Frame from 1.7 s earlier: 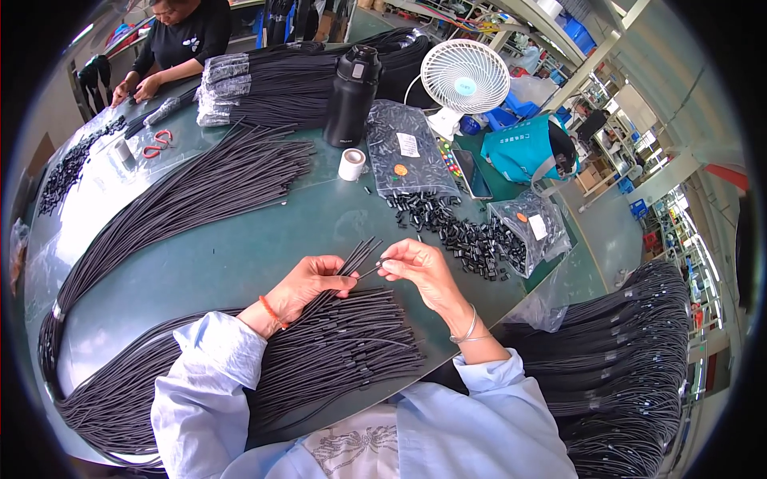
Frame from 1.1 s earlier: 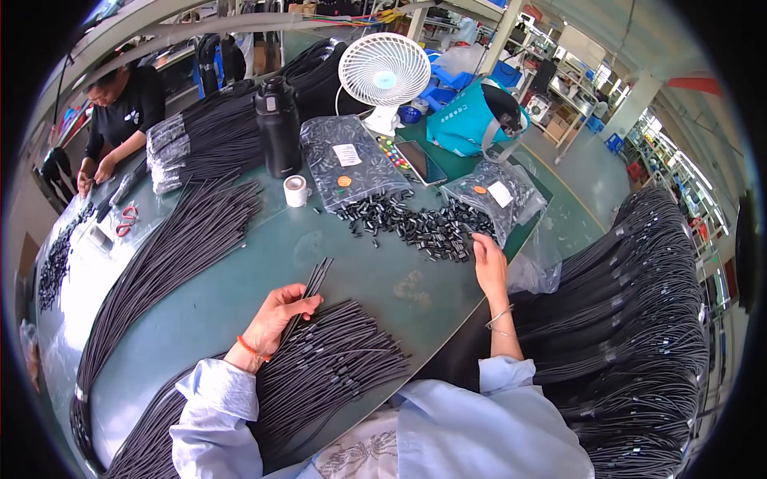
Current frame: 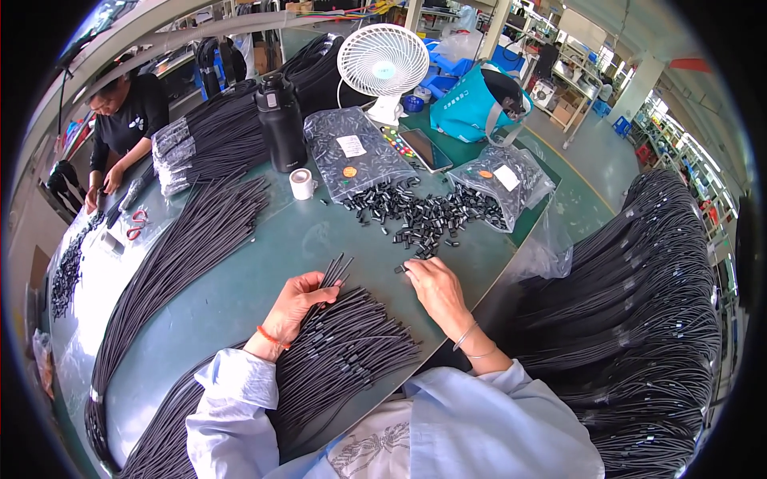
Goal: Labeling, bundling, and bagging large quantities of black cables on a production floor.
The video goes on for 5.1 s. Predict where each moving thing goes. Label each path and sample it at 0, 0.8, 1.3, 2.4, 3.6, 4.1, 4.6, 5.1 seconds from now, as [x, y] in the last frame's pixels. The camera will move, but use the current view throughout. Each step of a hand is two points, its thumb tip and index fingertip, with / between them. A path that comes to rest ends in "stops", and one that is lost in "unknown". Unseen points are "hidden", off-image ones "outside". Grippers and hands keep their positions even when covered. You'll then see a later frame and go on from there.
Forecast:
small black cable sleeve: [404, 268] [351, 273] [340, 293] hidden hidden hidden hidden hidden
small black cable sleeve: hidden hidden hidden hidden [413, 259] [353, 277] [320, 326] hidden
right hand: [410, 274]/[411, 265] [359, 274]/[354, 270] [349, 296]/[346, 288] [366, 267]/[363, 263] [418, 258]/[421, 254] [361, 278]/[363, 272] [333, 325]/[338, 317] [388, 263]/[387, 256]

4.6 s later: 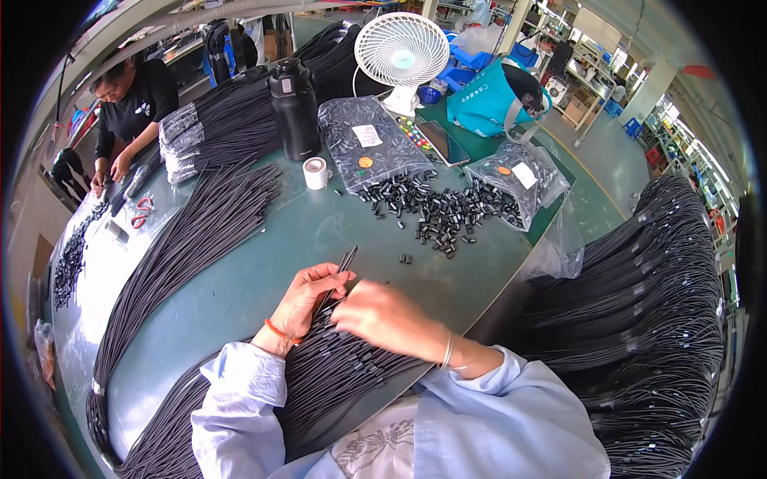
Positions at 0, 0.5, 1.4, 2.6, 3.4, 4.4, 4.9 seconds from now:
small black cable sleeve: [407, 259] [397, 257] [362, 270] hidden hidden hidden hidden
small black cable sleeve: hidden hidden hidden hidden [417, 232] [356, 263] hidden
left hand: [345, 277]/[347, 276] [352, 284]/[355, 274] [351, 284]/[354, 278] [349, 282]/[353, 275] [338, 272]/[341, 270] [344, 272]/[349, 271] [335, 254]/[346, 255]
right hand: [346, 321]/[351, 313] [402, 259]/[402, 251] [374, 270]/[370, 263] [374, 270]/[366, 262] [423, 233]/[419, 227] [367, 261]/[364, 257] [349, 291]/[345, 276]

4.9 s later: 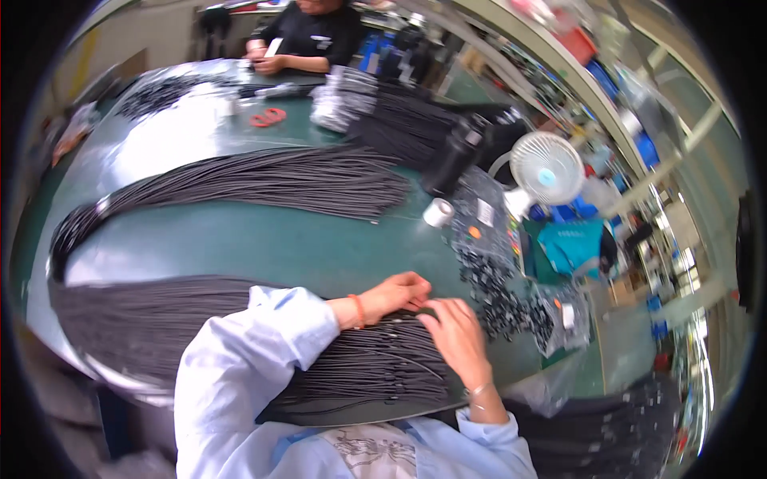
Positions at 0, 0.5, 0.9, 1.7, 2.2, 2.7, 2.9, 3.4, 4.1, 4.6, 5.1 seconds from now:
long taped bundle of black cables: [348, 359] [229, 338] [203, 334] [165, 312] [147, 332] [116, 335] [116, 332] [77, 351] stops
left hand: [428, 284]/[429, 290] [170, 284]/[166, 243] [133, 297]/[120, 259] [342, 280]/[342, 263] [359, 282]/[356, 266] [354, 245]/[343, 236] [366, 254]/[356, 246] [249, 232]/[246, 193] [178, 157]/[182, 185] [183, 157]/[192, 186] [219, 178]/[224, 215]
right hand: [426, 318]/[429, 305] [432, 332]/[433, 315] [418, 385]/[435, 323] [405, 361]/[429, 317] [496, 326]/[506, 293] [406, 281]/[398, 265] [434, 288]/[427, 265] outside [148, 59]/[162, 53] [193, 46]/outside [169, 9]/[172, 19]

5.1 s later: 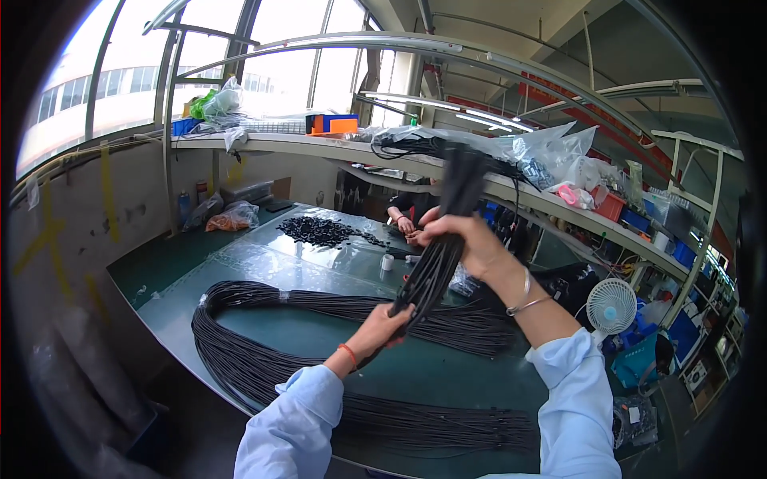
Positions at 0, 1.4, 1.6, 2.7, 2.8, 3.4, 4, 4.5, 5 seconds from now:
long taped bundle of black cables: [252, 365] [254, 276] [282, 303] [287, 208] [295, 222] [281, 271] [313, 297] [298, 334] [337, 374]
left hand: [415, 307]/[408, 329] [216, 341]/[219, 323] [248, 338]/[251, 327] [299, 259]/[297, 239] [288, 277]/[283, 258] [237, 297]/[234, 268] [273, 323]/[276, 316] [346, 419]/[355, 366] [416, 448]/[438, 406]
right hand: [434, 220]/[425, 221] [423, 48]/[419, 54] [398, 80]/[393, 86] outside/[390, 1] [397, 4]/[397, 11] [434, 50]/[432, 52] [477, 134]/[474, 133] [488, 193]/[485, 189] [499, 292]/[494, 291]

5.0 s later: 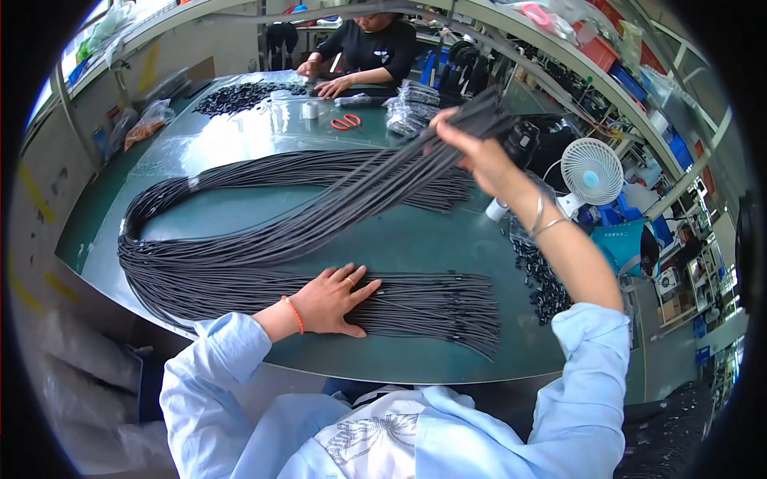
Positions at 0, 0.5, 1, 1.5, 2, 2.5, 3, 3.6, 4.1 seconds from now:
long taped bundle of black cables: [240, 261] [252, 263] [266, 273] [189, 280] [148, 293] [153, 293] [154, 287] [154, 282] [157, 280]
left hand: [359, 335]/[379, 280] [361, 309]/[374, 285] [380, 309]/[385, 292] [353, 232]/[349, 223] [284, 184]/[285, 183] [287, 175]/[287, 203] [289, 177]/[294, 210] [322, 186]/[316, 214] [331, 177]/[326, 198]
right hand: [443, 126]/[437, 125] [499, 222]/[479, 219] [513, 234]/[500, 229] [349, 196]/[328, 146] [289, 24]/[259, 11] [280, 22]/[263, 16] [276, 81]/[260, 79] [351, 74]/[322, 37] [402, 29]/[401, 32]

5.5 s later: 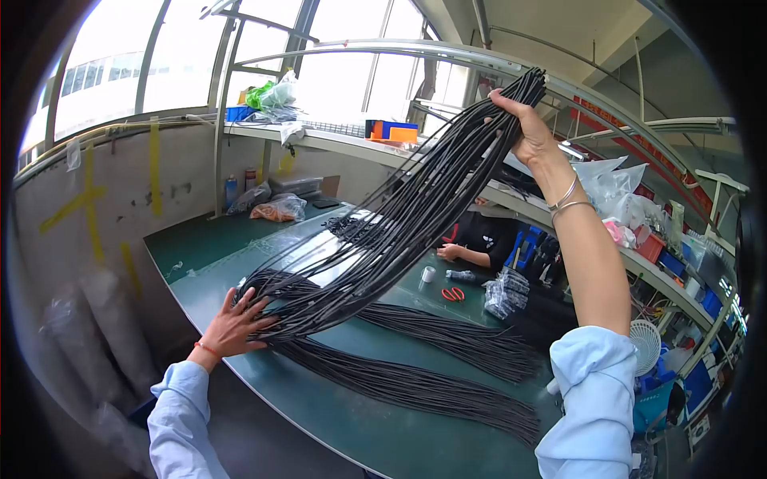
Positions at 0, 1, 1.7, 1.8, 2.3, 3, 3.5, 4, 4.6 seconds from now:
long taped bundle of black cables: [324, 305] [324, 258] [297, 278] [289, 288] [278, 262] [307, 355] [341, 373] [335, 372] [363, 365]
left hand: [269, 341]/[276, 317] [315, 308]/[309, 287] [229, 336]/[235, 330] [238, 342]/[241, 340] [248, 319]/[250, 303] [251, 332]/[255, 323] [318, 378]/[330, 369] [282, 355]/[293, 351] [282, 354]/[287, 334]
right hand: [493, 95]/[491, 95] [429, 20]/[433, 24] [460, 15]/[462, 19] [446, 14]/[448, 18] [501, 19]/[499, 24] [614, 303]/[607, 291] [565, 377]/[569, 373] [549, 436]/[555, 428] [587, 410]/[587, 392]

